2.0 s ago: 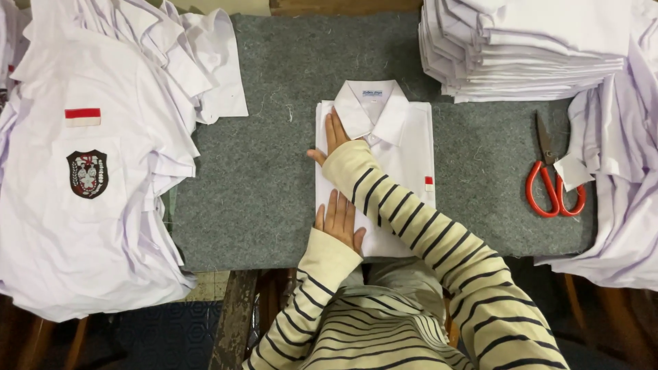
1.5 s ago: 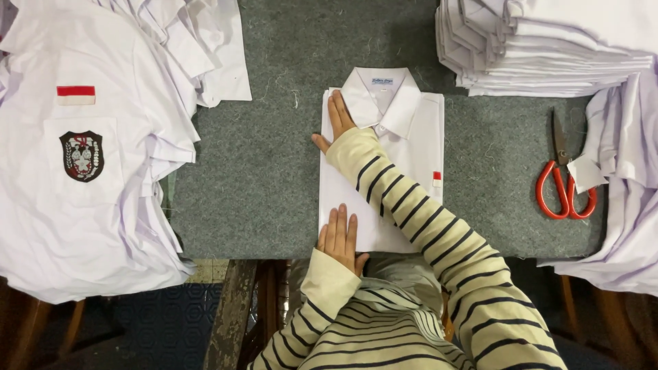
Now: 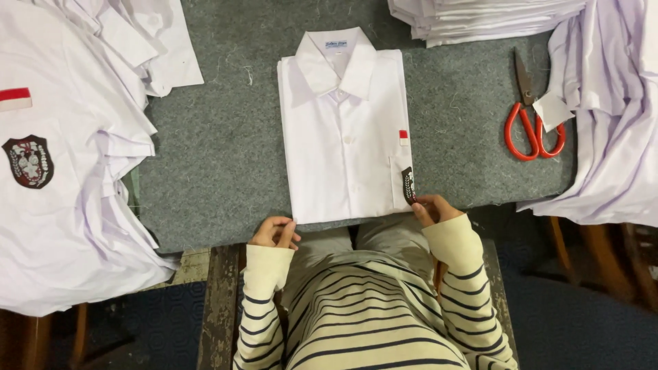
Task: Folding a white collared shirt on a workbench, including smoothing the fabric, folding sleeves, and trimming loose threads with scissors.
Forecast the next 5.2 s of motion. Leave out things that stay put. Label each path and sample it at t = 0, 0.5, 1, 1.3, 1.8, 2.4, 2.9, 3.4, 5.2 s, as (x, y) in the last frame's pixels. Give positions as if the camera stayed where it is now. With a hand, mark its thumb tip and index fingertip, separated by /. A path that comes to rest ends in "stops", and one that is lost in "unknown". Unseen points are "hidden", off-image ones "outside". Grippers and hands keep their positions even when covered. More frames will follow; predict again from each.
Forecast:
left hand: (294, 222)/(290, 222) (297, 220)/(291, 224) (299, 218)/(295, 220) (299, 218)/(295, 223) (296, 219)/(295, 224) (296, 222)/(291, 229) (402, 229)/(404, 197) (402, 230)/(413, 200) (407, 226)/(411, 197)
right hand: (410, 206)/(415, 202) (408, 201)/(413, 202) (407, 202)/(412, 206) (408, 203)/(412, 211) (411, 201)/(417, 206) (413, 202)/(422, 202) (409, 187)/(421, 156) (402, 121)/(409, 107) (378, 111)/(391, 79)

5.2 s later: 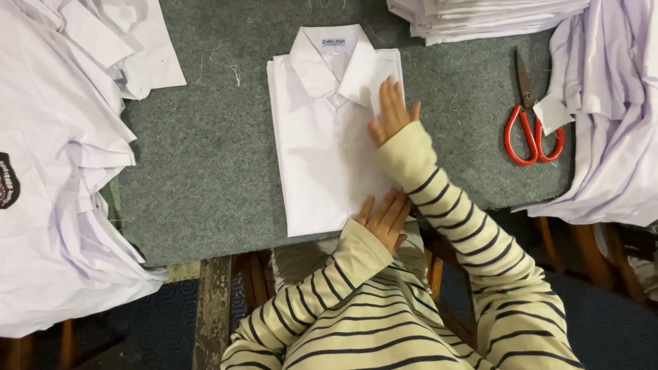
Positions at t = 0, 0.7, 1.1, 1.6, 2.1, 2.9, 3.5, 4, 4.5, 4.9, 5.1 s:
left hand: (404, 236)/(409, 207) (353, 209)/(339, 182) (351, 210)/(334, 185) (352, 222)/(329, 189) (296, 255)/(288, 234) (356, 223)/(355, 208) (363, 215)/(369, 197) (362, 214)/(367, 197) (369, 199)/(366, 163) (365, 206)/(360, 162) (304, 227)/(307, 188)
right hand: (374, 116)/(388, 81) (299, 154)/(303, 110) (265, 135)/(277, 88) (258, 110)/(270, 68) (266, 108)/(268, 76) (354, 167)/(348, 137) (358, 110)/(372, 79) (370, 96)/(385, 58) (367, 186)/(394, 149) (387, 192)/(415, 148) (450, 196)/(467, 167)

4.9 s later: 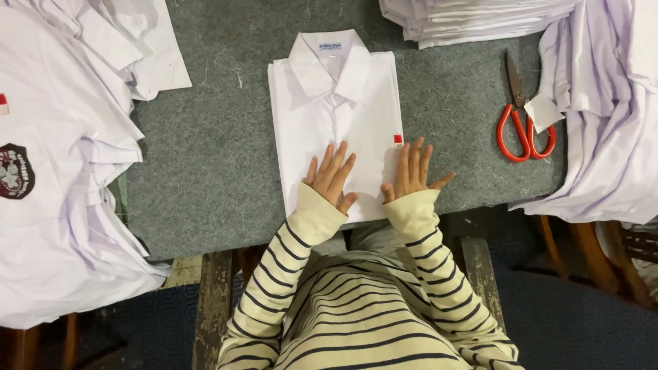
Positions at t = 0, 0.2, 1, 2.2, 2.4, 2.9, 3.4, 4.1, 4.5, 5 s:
left hand: (359, 197)/(354, 156) (298, 215)/(302, 179) (285, 224)/(282, 228) (337, 245)/(348, 241) (328, 248)/(341, 245) (317, 241)/(330, 242) (331, 248)/(337, 250) (320, 98)/(323, 85) (324, 111)/(329, 96) (337, 100)/(325, 100)
right hand: (381, 186)/(408, 145) (442, 189)/(458, 161) (399, 209)/(409, 211) (355, 254)/(351, 223) (344, 256)/(341, 217) (354, 244)/(344, 238) (360, 223)/(343, 223) (362, 97)/(359, 77) (344, 97)/(338, 86) (341, 96)/(337, 81)

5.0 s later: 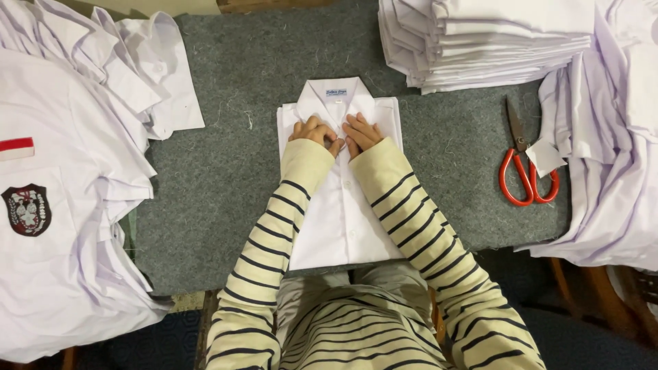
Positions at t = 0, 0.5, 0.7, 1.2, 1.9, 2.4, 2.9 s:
left hand: (343, 144)/(331, 143) (330, 123)/(324, 119) (325, 129)/(324, 116) (325, 126)/(333, 95) (336, 118)/(325, 82) (295, 234)/(289, 232) (306, 258)/(285, 250)
right hand: (347, 140)/(343, 127) (354, 129)/(347, 117) (345, 111)/(348, 101) (347, 118)/(340, 92) (347, 109)/(360, 74) (411, 229)/(418, 223) (399, 249)/(415, 245)

